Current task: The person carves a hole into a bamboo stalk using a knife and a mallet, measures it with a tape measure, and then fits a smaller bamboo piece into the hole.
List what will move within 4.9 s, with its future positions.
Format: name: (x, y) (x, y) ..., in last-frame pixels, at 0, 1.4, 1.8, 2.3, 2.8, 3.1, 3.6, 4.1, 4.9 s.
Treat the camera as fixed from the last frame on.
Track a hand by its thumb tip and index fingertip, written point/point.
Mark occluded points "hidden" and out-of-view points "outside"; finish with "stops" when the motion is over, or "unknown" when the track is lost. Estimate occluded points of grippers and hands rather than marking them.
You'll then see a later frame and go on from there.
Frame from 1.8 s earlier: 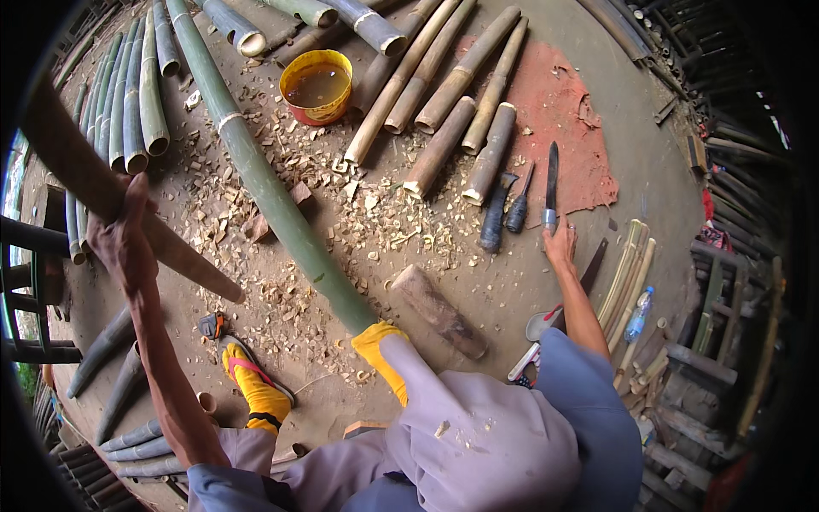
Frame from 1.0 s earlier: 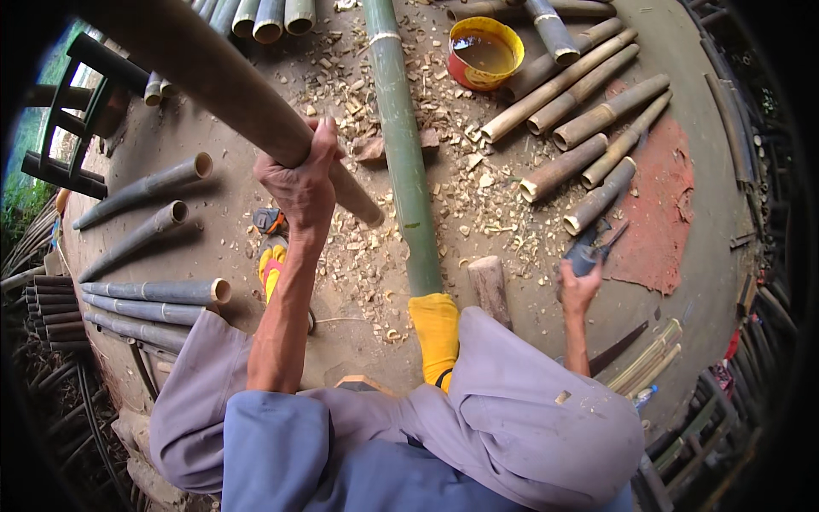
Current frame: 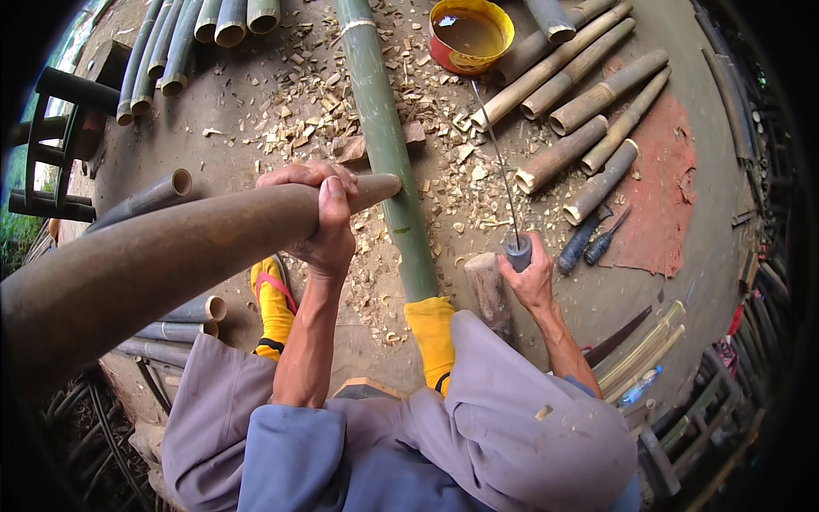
long brown bamboo piece: (292, 212) (294, 225) (303, 225) (330, 123) (335, 183) (344, 196) (320, 143) (316, 117) (297, 337)
large knife: (507, 186) (436, 141) (460, 176) (535, 178) (517, 213) (510, 214) (500, 220) (496, 214) (372, 211)
left hand: (335, 178)/(300, 168) (349, 200)/(319, 187) (355, 210)/(323, 197) (369, 137)/(365, 137) (360, 195)/(354, 198) (361, 201)/(350, 190) (338, 207)/(360, 170) (335, 166)/(335, 128) (300, 468)/(305, 456)
right hand: (502, 257)/(517, 240) (499, 158)/(495, 134) (520, 181)/(522, 162) (552, 228)/(561, 220) (522, 271)/(534, 264) (511, 275)/(523, 268) (500, 279)/(510, 271) (490, 275)/(498, 268) (412, 260)/(417, 233)

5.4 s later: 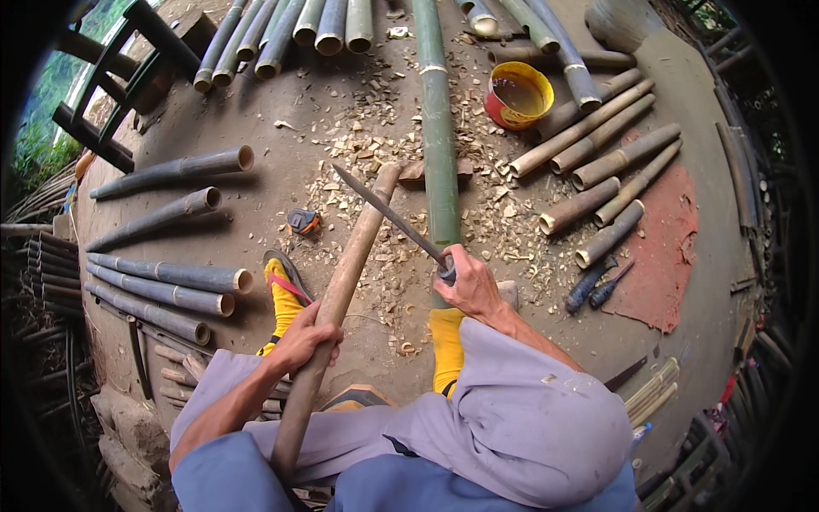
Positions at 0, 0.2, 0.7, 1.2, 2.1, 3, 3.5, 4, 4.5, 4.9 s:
long brown bamboo piece: (334, 307) (382, 313) (406, 311) (405, 311) (405, 307) (380, 131) (653, 211) (646, 260) stops
large knife: (407, 230) (418, 226) (422, 235) (437, 219) (436, 218) (475, 202) (474, 207) (474, 207) (485, 200) (399, 149)
wooden log mallet: (508, 296) (508, 296) (508, 296) (508, 296) (508, 296) (508, 296) (508, 296) (508, 296) (506, 314) (505, 324)
left hand: (341, 332)/(339, 318) (359, 340)/(373, 341) (381, 341)/(387, 341) (371, 334)/(390, 338) (387, 340)/(380, 336) (382, 136)/(374, 121) (461, 160)/(451, 136) (386, 254)/(384, 243) (482, 266)/(471, 250) (381, 201)/(376, 185)
right hand: (437, 279)/(449, 257) (447, 279)/(459, 257) (455, 268)/(466, 257) (460, 250)/(470, 243) (470, 245)/(479, 240) (464, 248)/(491, 220) (578, 278)/(586, 279) (584, 276)/(596, 265) (471, 269)/(489, 247) (496, 356)/(529, 335)

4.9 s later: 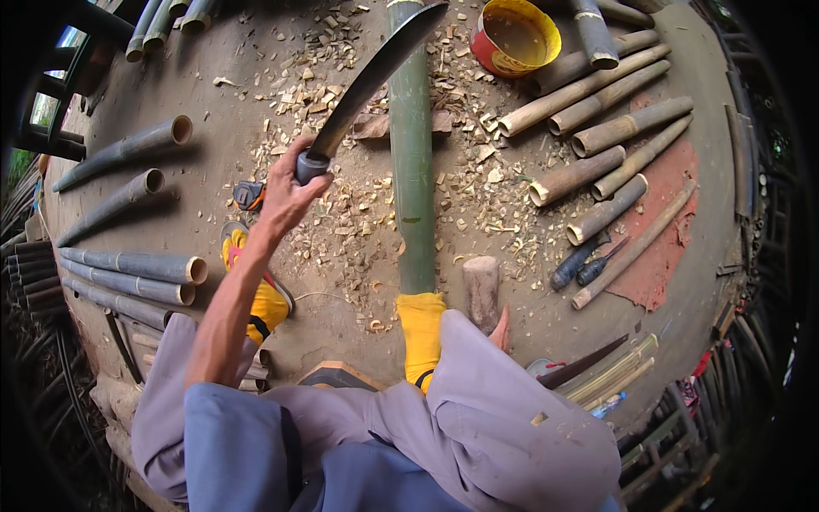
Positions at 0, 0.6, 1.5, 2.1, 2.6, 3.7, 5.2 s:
large knife: (348, 109) (337, 157) (339, 154) (336, 158) (328, 166) (330, 207) (329, 200)
wooden log mallet: (481, 297) (465, 188) (451, 67) (410, 137) (444, 150) (461, 225) (430, 232)
left hand: (329, 176)/(323, 154) (307, 165)/(285, 171) (312, 161)/(286, 166) (315, 159)/(287, 164) (293, 188)/(284, 184) (279, 225)/(274, 206) (283, 203)/(281, 193)
right hand: (472, 330)/(508, 307) (457, 229)/(502, 164) (456, 169)/(513, 81) (437, 170)/(443, 109) (474, 184)/(483, 148) (457, 272)/(489, 227) (456, 278)/(465, 220)

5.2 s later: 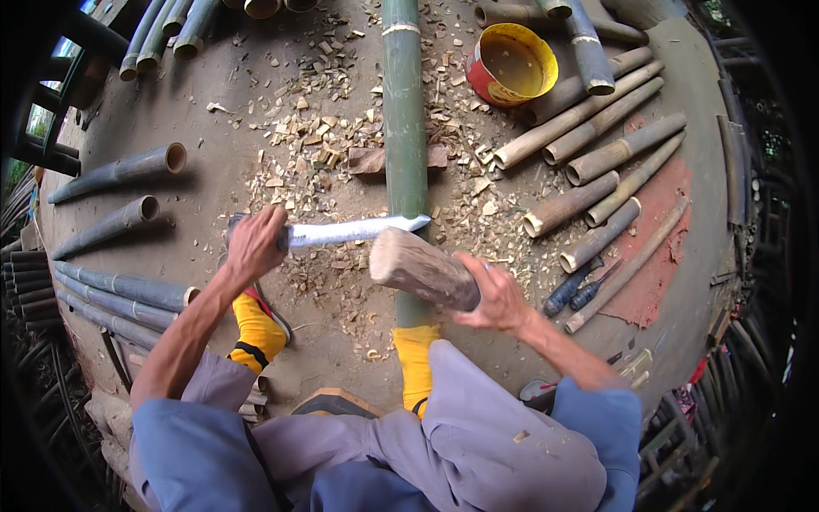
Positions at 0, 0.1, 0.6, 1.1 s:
large knife: (326, 233) (335, 259) (328, 190) (327, 194)
wooden log mallet: (429, 273) (461, 281) (494, 245) (468, 233)
left hand: (280, 234)/(278, 224) (286, 284)/(280, 262) (275, 216)/(268, 203) (275, 209)/(270, 199)
right hand: (452, 311)/(461, 255) (462, 326)/(486, 275) (482, 271)/(525, 205) (463, 260)/(491, 191)

